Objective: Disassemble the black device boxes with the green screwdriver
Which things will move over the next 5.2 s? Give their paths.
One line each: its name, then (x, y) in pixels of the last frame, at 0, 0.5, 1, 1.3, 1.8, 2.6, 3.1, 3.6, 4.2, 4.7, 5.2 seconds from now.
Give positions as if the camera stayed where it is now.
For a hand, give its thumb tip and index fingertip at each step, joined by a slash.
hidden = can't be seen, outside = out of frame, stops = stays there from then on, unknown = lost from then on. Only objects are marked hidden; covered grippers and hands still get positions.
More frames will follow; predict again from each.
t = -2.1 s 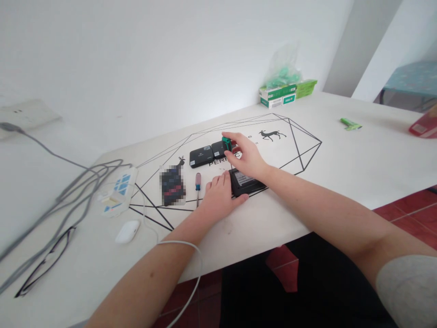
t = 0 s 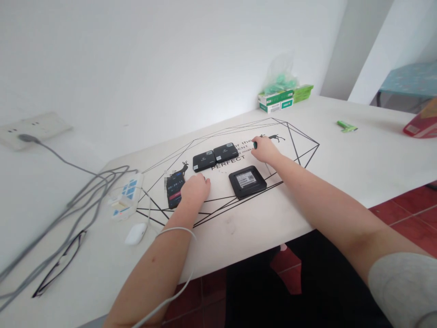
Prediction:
green and black screwdriver: (256, 146) (258, 158) stops
small red and blue screwdriver: (204, 179) (205, 175) (201, 172) (203, 171) (204, 169) (206, 168) (202, 173) (208, 168) (204, 169) (203, 174) (208, 175)
black device cover with label and metal plate: (247, 179) (244, 183) (236, 186) stops
black device box shell: (250, 190) (245, 193) (236, 196) stops
left hand: (208, 178)/(203, 181) (198, 161)/(194, 158) (196, 163)/(188, 157) (201, 163)/(190, 156) (206, 166)/(191, 156) (213, 170)/(193, 155) (209, 170)/(187, 161) (216, 169)/(195, 154) (209, 165)/(192, 157) (204, 168)/(189, 165) (211, 170)/(200, 165)
right hand: (254, 151)/(252, 142) (251, 199)/(230, 173) (239, 203)/(223, 175) (239, 203)/(223, 175) (238, 205)/(222, 175) (238, 205)/(221, 177) (238, 205)/(221, 177) (238, 205)/(221, 177) (238, 205)/(221, 177) (238, 205)/(220, 176) (247, 203)/(221, 180)

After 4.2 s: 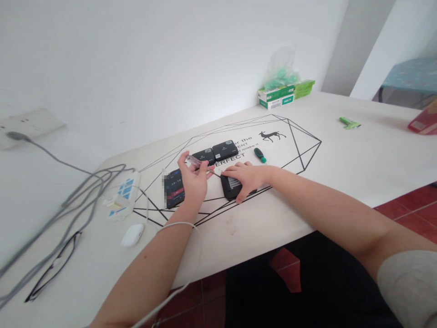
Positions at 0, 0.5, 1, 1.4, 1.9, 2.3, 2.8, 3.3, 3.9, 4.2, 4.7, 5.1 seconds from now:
small red and blue screwdriver: (203, 168) (203, 172) (207, 174) (209, 174) (211, 174) (211, 178) (209, 178) stops
black device cover with label and metal plate: (235, 183) (236, 184) (237, 184) (237, 185) (237, 185) (236, 185) (234, 184) (233, 178) (234, 177) (236, 172) (240, 165) (239, 163)
black device box shell: (233, 195) (233, 195) (235, 195) (235, 196) (235, 196) (234, 195) (232, 192) (232, 186) (233, 187) (241, 186) stops
left hand: (208, 163)/(190, 155) (203, 166)/(188, 163) (210, 168)/(199, 163) (213, 168)/(202, 163) (215, 171)/(206, 164) (211, 170)/(202, 162) (214, 176)/(210, 166) (241, 194)/(231, 165) (241, 195)/(233, 166) (240, 196)/(232, 163) (240, 191)/(222, 156) (236, 183)/(218, 154)
right hand: (238, 204)/(220, 175) (239, 204)/(220, 175) (247, 201)/(220, 178) (247, 202)/(221, 179) (247, 202)/(218, 177) (240, 203)/(221, 180) (235, 199)/(222, 181) (235, 192)/(233, 174) (234, 191)/(231, 172) (233, 186)/(232, 168) (235, 156)/(225, 155) (245, 137)/(226, 149)

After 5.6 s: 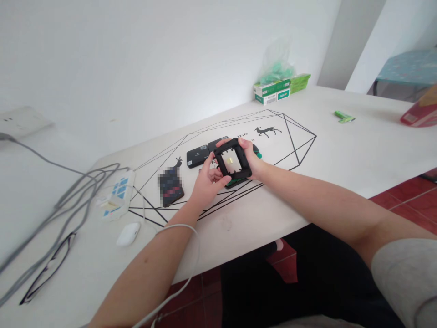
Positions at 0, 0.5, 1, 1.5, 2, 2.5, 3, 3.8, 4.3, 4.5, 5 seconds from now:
black device cover with label and metal plate: (233, 160) (233, 159) (235, 178) (247, 202) stops
black device box shell: (238, 183) (238, 183) (238, 183) (238, 183) (234, 180) (237, 180) (239, 180) (238, 177) (237, 173) (235, 169) (231, 165)
green circuit board: (236, 181) (236, 181) (236, 181) (236, 181) (233, 181) (240, 182) (240, 179) (235, 169) (253, 153) (258, 149) (256, 149)
left hand: (230, 178)/(212, 153) (226, 176)/(212, 157) (219, 168)/(218, 165) (234, 189)/(233, 188) (223, 178)/(222, 172) (229, 181)/(222, 162) (232, 184)/(224, 162) (230, 174)/(224, 170) (232, 182)/(226, 172) (230, 178)/(224, 168) (226, 175)/(213, 154)
right hand: (238, 131)/(221, 146) (243, 129)/(224, 143) (234, 132)/(235, 141) (234, 147)/(236, 152) (224, 175)/(223, 174) (225, 177)/(224, 176) (226, 174)/(226, 174) (236, 163)/(240, 158) (253, 146)/(248, 144) (258, 140)/(252, 137) (256, 141)/(252, 139)

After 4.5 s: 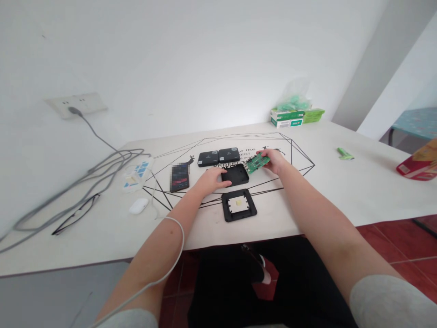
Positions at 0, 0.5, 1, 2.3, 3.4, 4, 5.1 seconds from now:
green and black screwdriver: hidden hidden (260, 154) (260, 150) (256, 144) (260, 156) (239, 154)
small red and blue screwdriver: hidden hidden hidden (203, 189) (205, 177) stops
black device cover with label and metal plate: (239, 205) (239, 205) (239, 205) (239, 205) (238, 204) (239, 193) (243, 189)
left hand: (230, 182)/(227, 173) (228, 180)/(221, 159) (227, 179)/(222, 161) (209, 174)/(211, 169) (230, 216)/(237, 193) (234, 203)/(231, 194) (241, 198)/(237, 188)
right hand: (262, 157)/(257, 153) (260, 157)/(257, 154) (258, 162)/(258, 160) (260, 156)/(259, 152) (252, 145)/(253, 143) (258, 160)/(261, 160) (233, 159)/(237, 141)

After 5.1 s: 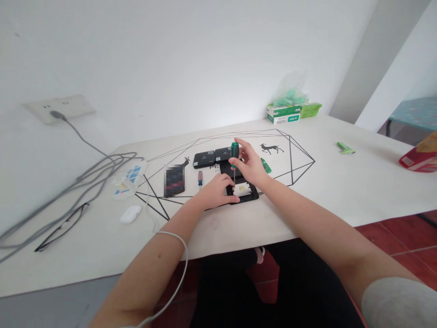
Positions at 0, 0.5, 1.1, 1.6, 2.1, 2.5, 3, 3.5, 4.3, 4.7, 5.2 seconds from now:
green and black screwdriver: (235, 155) (228, 163) (229, 162) (233, 161) (231, 168) (231, 167) (231, 165) stops
left hand: (240, 200)/(235, 190) (233, 196)/(233, 189) (233, 193)/(233, 189) (233, 193)/(233, 188) (231, 190)/(231, 177) (233, 191)/(231, 174) stops
right hand: (230, 159)/(233, 140) (224, 170)/(222, 153) (225, 171)/(224, 153) (225, 163)/(229, 154) (229, 159)/(227, 155) (232, 156)/(224, 157) (231, 156)/(226, 153) (228, 162)/(228, 155) (234, 152)/(230, 155) (228, 163)/(236, 155) (234, 157)/(231, 150)

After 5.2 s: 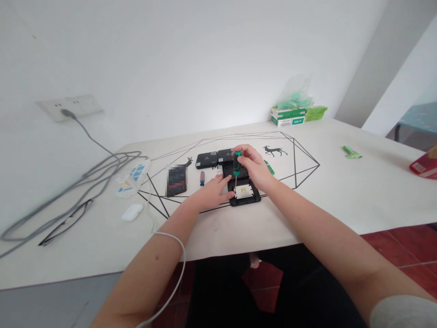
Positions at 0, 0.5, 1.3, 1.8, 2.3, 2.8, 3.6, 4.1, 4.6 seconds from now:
green and black screwdriver: (237, 165) (235, 166) (239, 162) (236, 162) (236, 161) (245, 155) stops
left hand: (235, 193)/(230, 176) (235, 193)/(229, 176) (235, 193)/(233, 176) (236, 192)/(235, 193) (236, 191)/(235, 194) (224, 181)/(225, 183) (235, 195)/(235, 183) (237, 201)/(236, 190) (237, 201)/(235, 191)
right hand: (237, 158)/(234, 151) (238, 154)/(233, 152) (243, 158)/(236, 148) (237, 160)/(234, 145) (234, 163)/(233, 147) (244, 153)/(247, 140) (248, 157)/(246, 144) stops

